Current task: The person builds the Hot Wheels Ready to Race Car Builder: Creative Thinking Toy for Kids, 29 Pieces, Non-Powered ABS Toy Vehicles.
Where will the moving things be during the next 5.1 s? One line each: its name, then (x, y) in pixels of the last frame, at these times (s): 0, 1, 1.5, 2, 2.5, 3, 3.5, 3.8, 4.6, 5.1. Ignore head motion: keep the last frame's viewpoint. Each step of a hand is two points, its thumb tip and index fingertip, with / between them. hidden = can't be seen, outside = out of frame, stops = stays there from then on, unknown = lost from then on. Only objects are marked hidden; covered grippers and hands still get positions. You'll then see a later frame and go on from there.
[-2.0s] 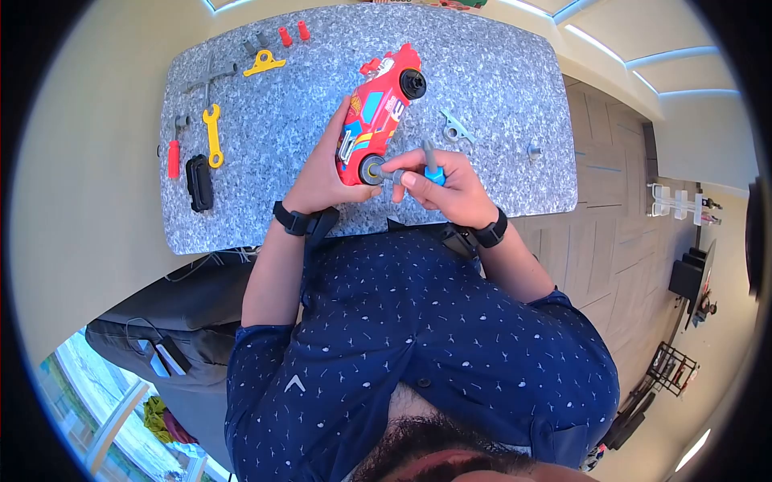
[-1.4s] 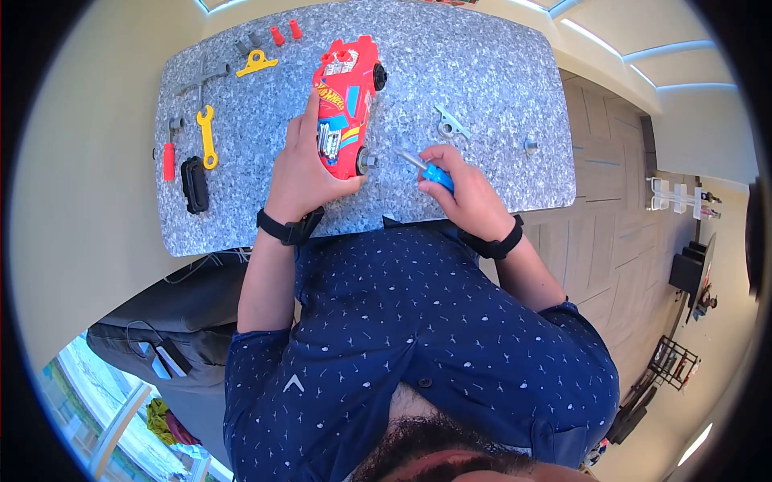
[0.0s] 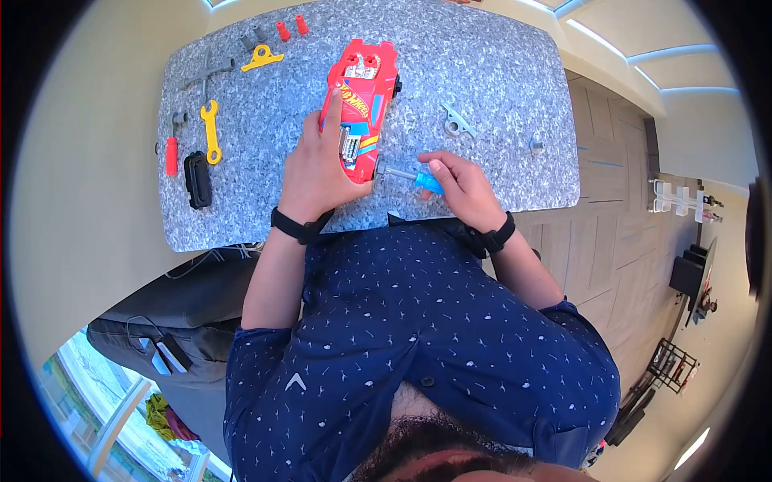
red and yellow toy car: (361, 108) (361, 109) (365, 111) (380, 117) (384, 111) (369, 113) (319, 97) (330, 106) (323, 111) (328, 113)
blue-handled toy screwdriver: (419, 178) (416, 181) (421, 182) (553, 145) (551, 139) (458, 126) (458, 137) (435, 154) (433, 146) (434, 153)
silver bumper piece with ring: (456, 120) (456, 120) (456, 120) (456, 120) (456, 120) (452, 126) (424, 157) (395, 161) (394, 152) (393, 158)
gray plastic screw: (380, 169) (380, 168) (381, 170) hidden hidden hidden (357, 179) (358, 183) (360, 183) (350, 184)
left hand: (366, 179)/(337, 90) (368, 179)/(339, 90) (379, 191)/(343, 92) (360, 191)/(366, 105) (373, 171)/(358, 96) (356, 158)/(330, 108) (341, 145)/(323, 101) (338, 147)/(335, 106) (345, 148)/(338, 107) (333, 146)/(331, 108)
right hand: (424, 178)/(423, 158) (416, 187)/(416, 180) (417, 192)/(418, 180) (535, 143)/(552, 129) (531, 130)/(543, 119) (461, 137)/(451, 119) (425, 149)/(424, 138) (396, 166)/(408, 155) (390, 160)/(416, 138) (399, 163)/(408, 135)

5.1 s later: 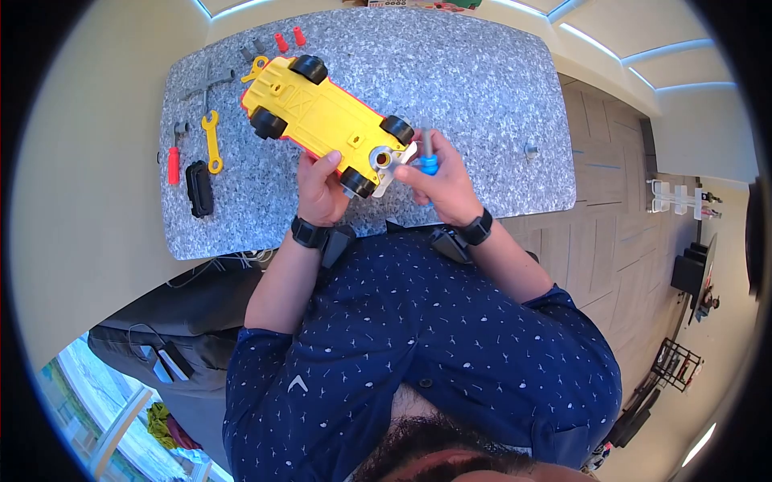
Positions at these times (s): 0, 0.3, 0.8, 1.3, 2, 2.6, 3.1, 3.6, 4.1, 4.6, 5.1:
red and yellow toy car: (326, 123) (316, 119) (324, 122) (329, 121) (311, 108) (336, 109) (336, 108) (336, 109) (346, 110) (382, 89) (389, 103)
blue-handled toy screwdriver: (429, 159) (500, 164) (524, 156) (436, 174) (429, 170) (423, 175) (421, 182) (418, 188) (420, 187) (486, 129) (478, 123)
silver bumper piece with ring: (390, 165) (379, 158) (386, 165) (391, 174) (369, 157) hidden hidden hidden hidden hidden hidden
gray plastic screw: (531, 152) (514, 155) (474, 164) (408, 181) (371, 152) (378, 169) (378, 171) (379, 172) (383, 175) hidden hidden
left hand: (331, 154)/(329, 118) (320, 149)/(316, 116) (328, 153)/(325, 123) (345, 160)/(341, 125) (331, 146)/(304, 113) (367, 168)/(326, 113) (365, 169)/(325, 112) (365, 169)/(327, 112) (368, 177)/(333, 120) (372, 121)/(388, 62) (371, 129)/(404, 78)
right hand: (395, 170)/(404, 142) (488, 163)/(496, 140) (515, 157)/(525, 138) (413, 185)/(404, 173) (428, 186)/(418, 156) (422, 174)/(424, 144) (414, 182)/(419, 157) (410, 194)/(413, 184) (411, 189)/(407, 186) (482, 112)/(470, 113) (468, 128)/(479, 114)

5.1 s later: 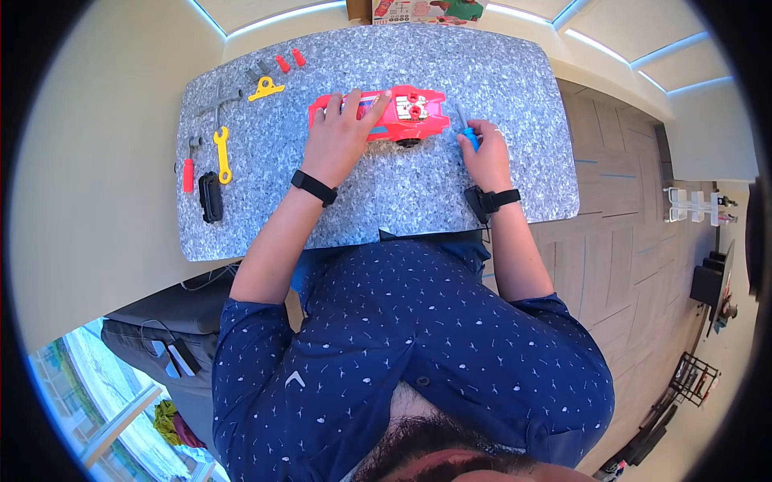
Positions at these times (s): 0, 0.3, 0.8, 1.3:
left hand: (363, 142)/(388, 93) (365, 141)/(387, 93) (292, 168)/(251, 126) (227, 206)/(211, 200)
right hand: (460, 138)/(471, 123) (455, 141)/(468, 128) (499, 137)/(499, 135) (502, 139)/(499, 137)

